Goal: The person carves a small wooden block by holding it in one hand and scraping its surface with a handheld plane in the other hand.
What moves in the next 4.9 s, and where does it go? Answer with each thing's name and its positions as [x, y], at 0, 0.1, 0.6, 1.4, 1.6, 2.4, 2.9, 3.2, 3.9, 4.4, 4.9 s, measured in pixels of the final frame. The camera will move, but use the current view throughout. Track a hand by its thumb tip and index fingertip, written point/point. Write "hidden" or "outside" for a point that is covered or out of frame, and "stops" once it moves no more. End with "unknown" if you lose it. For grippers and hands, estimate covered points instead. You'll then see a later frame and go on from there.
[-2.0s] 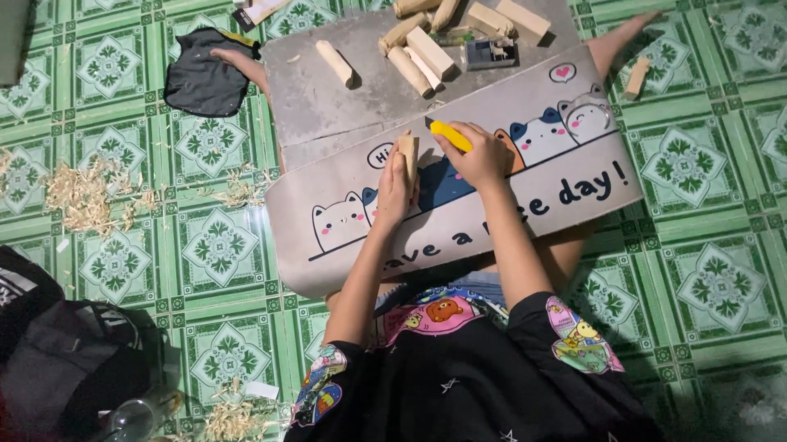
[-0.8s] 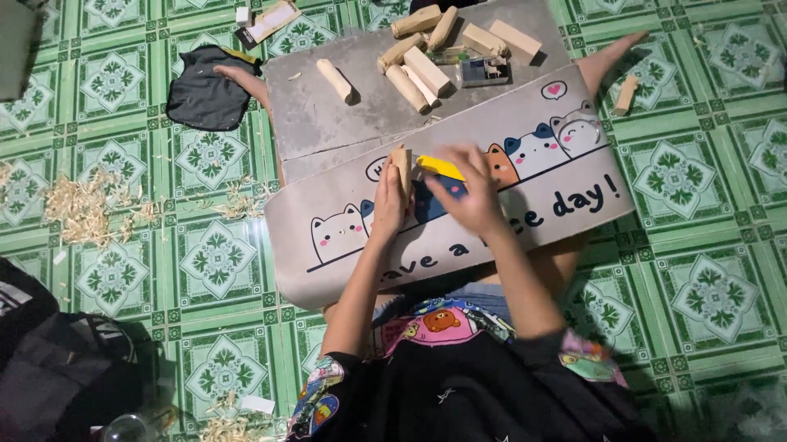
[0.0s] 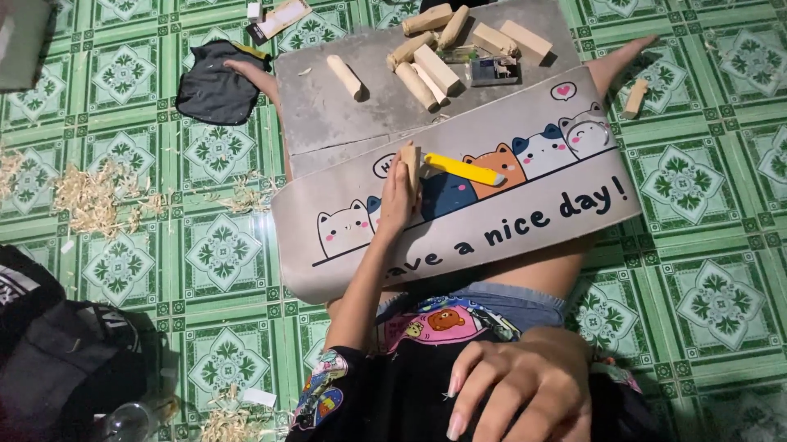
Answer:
yellow utility knife: [462, 169] [462, 169] [462, 169] [462, 169] [459, 167] [451, 162] [463, 153] [452, 155] [439, 174] [437, 177] [445, 166]
left hand: [400, 166]/[406, 150] [399, 165]/[405, 150] [400, 165]/[404, 149] [395, 161]/[401, 144] [399, 163]/[404, 145] [398, 161]/[404, 145] [392, 156]/[407, 146] [392, 141]/[413, 155] [394, 141]/[419, 164] [393, 140]/[416, 166] [398, 142]/[419, 174]
right hand: outside outside outside [517, 319]/[474, 325] [443, 167]/[452, 135] [440, 172]/[449, 148] [459, 159]/[464, 140] [441, 155]/[444, 140] [420, 179]/[430, 164] [420, 179]/[431, 167] [427, 168]/[438, 155]

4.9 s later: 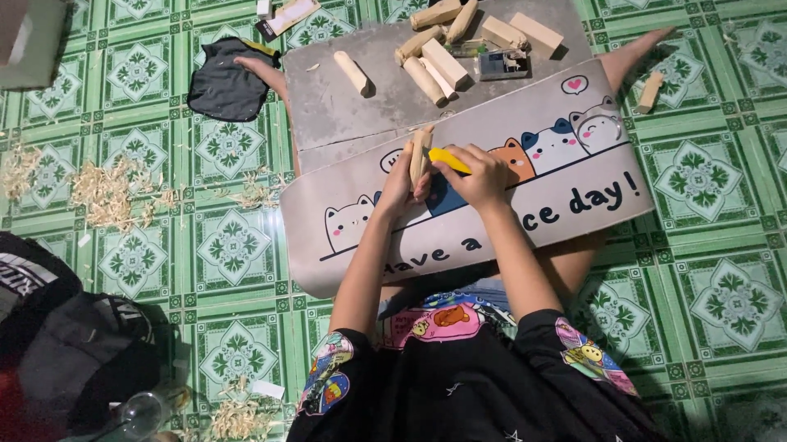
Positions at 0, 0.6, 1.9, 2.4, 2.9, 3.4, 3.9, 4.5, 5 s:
small pale wooden block: [419, 156] [437, 167] [447, 161] [444, 157] [444, 177] [420, 131] [427, 128] [429, 129] [428, 136]
yellow utility knife: [453, 162] [465, 153] [464, 187] [461, 183] [472, 158] [460, 141] [448, 153] [451, 153] [463, 147]
left hand: [405, 138]/[426, 170] [422, 159]/[437, 142] [244, 201]/[237, 203] [241, 223]/[246, 223] [413, 202]/[384, 154] [407, 119]/[429, 135] [412, 118]/[427, 127] [412, 122]/[432, 136] [413, 123]/[434, 134]
right hand: [434, 164]/[446, 151] [440, 163]/[458, 140] [454, 183]/[463, 165] [454, 182]/[461, 160] [450, 157]/[462, 151] [447, 141]/[460, 125] [434, 153]/[441, 138] [436, 152]/[443, 138] [447, 147]/[457, 133]

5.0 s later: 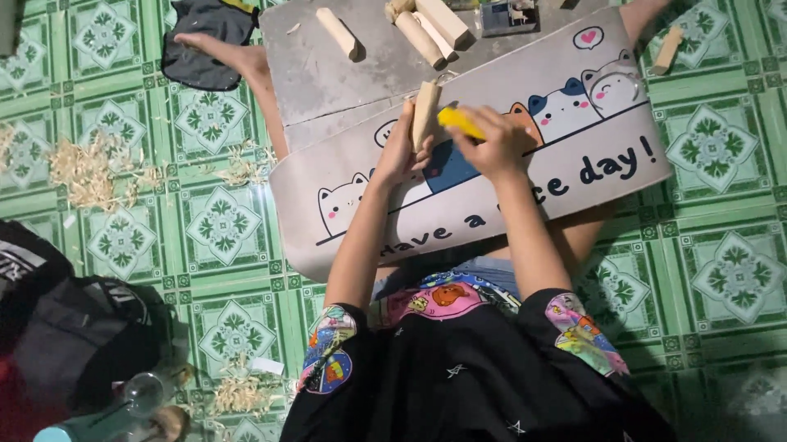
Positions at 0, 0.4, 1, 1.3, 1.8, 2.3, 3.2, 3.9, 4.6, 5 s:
yellow utility knife: [462, 124] [450, 140] [451, 138] [452, 135] [449, 138] [446, 140] [447, 138] [449, 130] [445, 142] [447, 136]
left hand: [406, 99]/[430, 109] [409, 108]/[431, 117] [409, 110]/[431, 122] [410, 105]/[429, 127] [403, 112]/[423, 123] [406, 111]/[423, 126] [401, 108]/[417, 94] [401, 116]/[420, 109] [399, 116]/[414, 100] [401, 114]/[416, 97]
right hand: [444, 127]/[456, 110] [435, 142]/[444, 126] [434, 140]/[442, 125] [435, 137]/[445, 122] [432, 143]/[442, 127] [429, 143]/[438, 129] [429, 140]/[441, 124] [440, 131]/[453, 129] [428, 144]/[437, 129] [429, 138]/[439, 124]

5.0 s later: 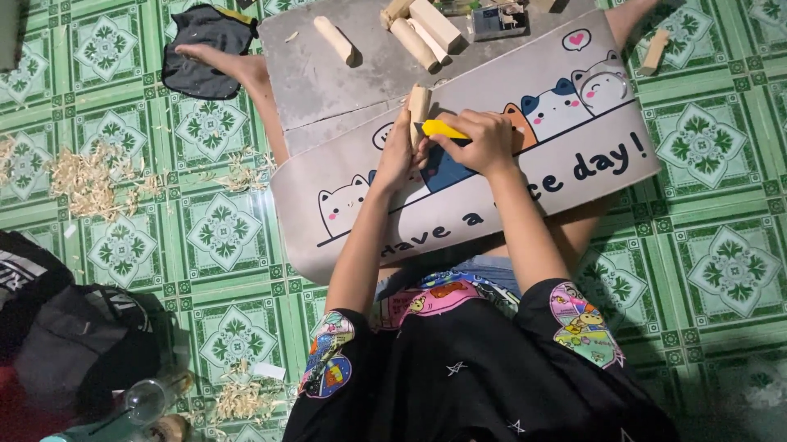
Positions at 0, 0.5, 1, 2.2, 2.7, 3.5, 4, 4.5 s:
small pale wooden block: [418, 115] [418, 115] [425, 127] [414, 123] [420, 132] stops
yellow utility knife: [446, 130] [447, 127] [487, 85] [444, 138] [491, 93] [446, 135] [477, 109] [449, 134]
left hand: [401, 110]/[415, 95] [403, 109]/[417, 94] [410, 127]/[429, 134] [396, 113]/[421, 128] [404, 118]/[426, 146] [399, 113]/[421, 136] [395, 119]/[422, 131] [406, 119]/[423, 131]
right hand: [429, 132]/[438, 119] [429, 129]/[439, 117] [479, 82]/[486, 70] [429, 142]/[432, 124] [477, 87]/[488, 76] [430, 141]/[436, 121] [461, 108]/[470, 90] [435, 138]/[440, 120]

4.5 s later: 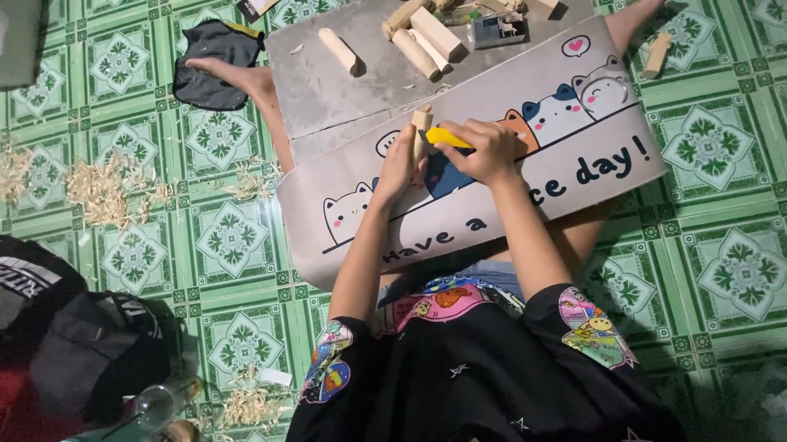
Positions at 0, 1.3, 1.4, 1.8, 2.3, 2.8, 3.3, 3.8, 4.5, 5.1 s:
yellow utility knife: [450, 139] [443, 145] [443, 145] [484, 102] [444, 143] [470, 109] [442, 142] [441, 141] [446, 131] [446, 133]
left hand: [407, 125]/[425, 136] [400, 122]/[418, 148] [398, 116]/[420, 160] [400, 125]/[417, 133] [395, 116]/[418, 157] [400, 117]/[417, 138] [396, 112]/[416, 125] [395, 111]/[420, 133] [398, 108]/[421, 149] [395, 118]/[427, 144]
right hand: [436, 143]/[440, 125] [428, 149]/[434, 132] [429, 150]/[434, 132] [468, 98]/[479, 85] [431, 148]/[437, 130] [453, 111]/[460, 94] [427, 149]/[433, 129] [426, 148]/[431, 127] [428, 136]/[443, 124] [428, 139]/[437, 122]

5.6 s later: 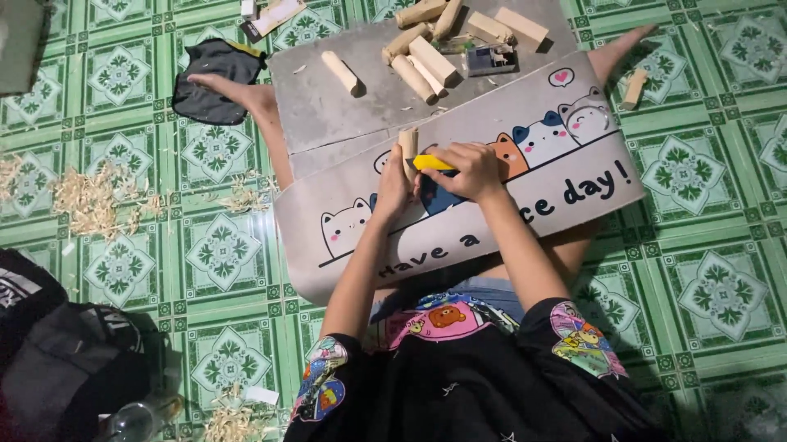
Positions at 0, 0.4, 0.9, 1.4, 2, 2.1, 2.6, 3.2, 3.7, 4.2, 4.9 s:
left hand: [393, 143]/[420, 171] [404, 144]/[418, 154] [421, 159]/[415, 142] [425, 176]/[414, 148] [395, 143]/[420, 166] [395, 143]/[420, 164] [396, 146]/[417, 157] [398, 147]/[420, 164] [400, 152]/[423, 168] [398, 146]/[419, 149] [393, 147]/[410, 142]

